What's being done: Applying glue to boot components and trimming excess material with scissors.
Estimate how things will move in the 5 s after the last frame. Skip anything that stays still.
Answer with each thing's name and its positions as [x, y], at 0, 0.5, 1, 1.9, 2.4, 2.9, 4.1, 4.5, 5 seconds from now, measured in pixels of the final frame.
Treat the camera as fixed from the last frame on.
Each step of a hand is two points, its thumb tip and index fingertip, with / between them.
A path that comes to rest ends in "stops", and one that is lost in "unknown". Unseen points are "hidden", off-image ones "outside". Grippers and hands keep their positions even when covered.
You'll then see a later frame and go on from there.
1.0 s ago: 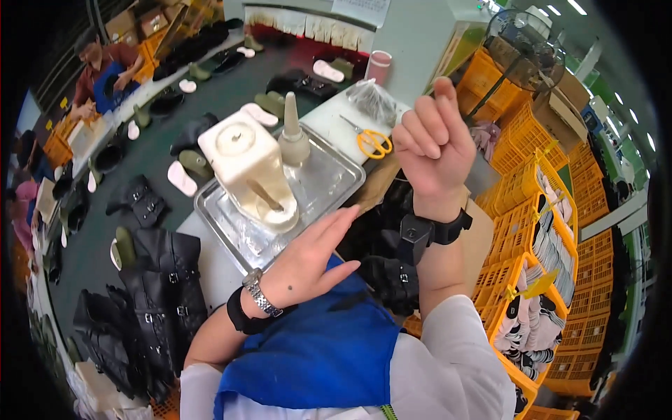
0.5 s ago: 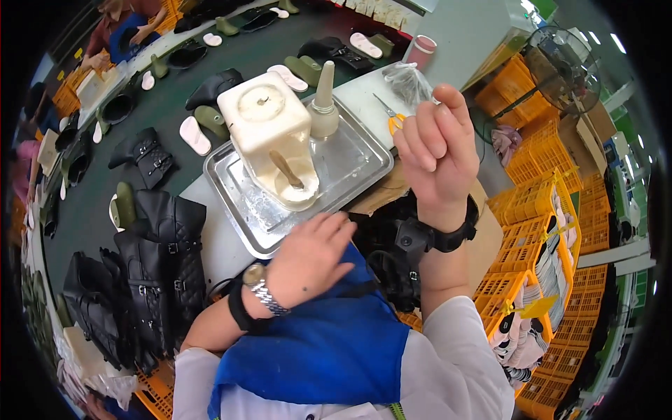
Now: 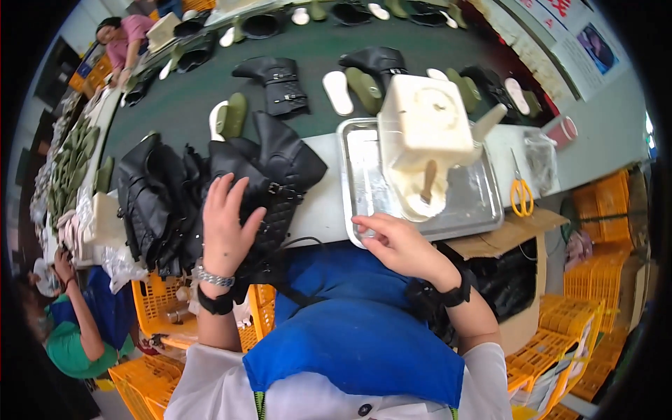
black quilted boot upper with buckles: [281, 184] [278, 191] [385, 198] [322, 185] [330, 220] [346, 233] [361, 238] [362, 227] [362, 218]
wooden-handled glue brush: [428, 182] [428, 182] [428, 182] [428, 182] [426, 179] [457, 200] [437, 184] [413, 154] [435, 156]
left hand: [254, 210]/[244, 185] [248, 213]/[238, 185] [274, 230]/[230, 177] [312, 248]/[282, 176] [286, 273]/[309, 215] [310, 264]/[344, 231] [323, 281]/[351, 214] [331, 263]/[341, 209] [330, 249]/[339, 202]
right hand: [368, 240]/[358, 218] [306, 167]/[314, 159] [463, 209]/[474, 207] [424, 222]/[431, 195] [423, 186]/[430, 180] [454, 194]/[457, 194] [428, 189]/[428, 180] [405, 156]/[413, 159] [427, 150]/[427, 154]

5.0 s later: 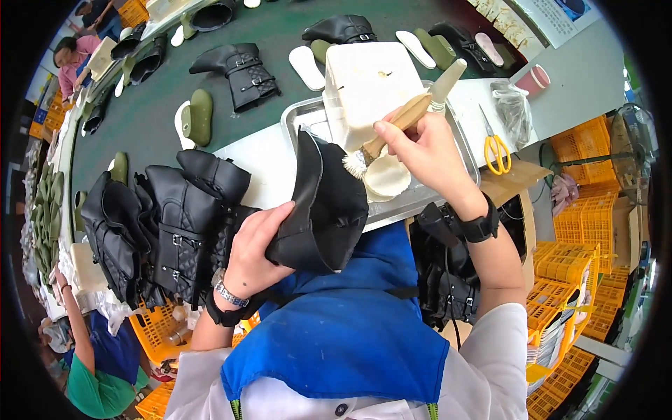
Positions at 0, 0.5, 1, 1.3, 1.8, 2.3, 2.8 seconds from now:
black quilted boot upper with buckles: [318, 215] [324, 227] [305, 187] [319, 193] [294, 155] [223, 173] [218, 164]
wooden-handled glue brush: [388, 131] [367, 118] [396, 146] [394, 122] [401, 144] [423, 167] [425, 170]
left hand: [294, 253]/[289, 204] [300, 265]/[296, 215] [292, 236]/[278, 179] [298, 244]/[290, 185] [284, 208]/[256, 150] [180, 180]/[205, 156] [191, 149]/[231, 121]
right hand: [376, 127]/[379, 130] [350, 123]/[354, 119] [391, 137]/[387, 139] [389, 114]/[387, 115] [396, 138]/[393, 137] [420, 159]/[414, 161] [417, 166]/[417, 167]

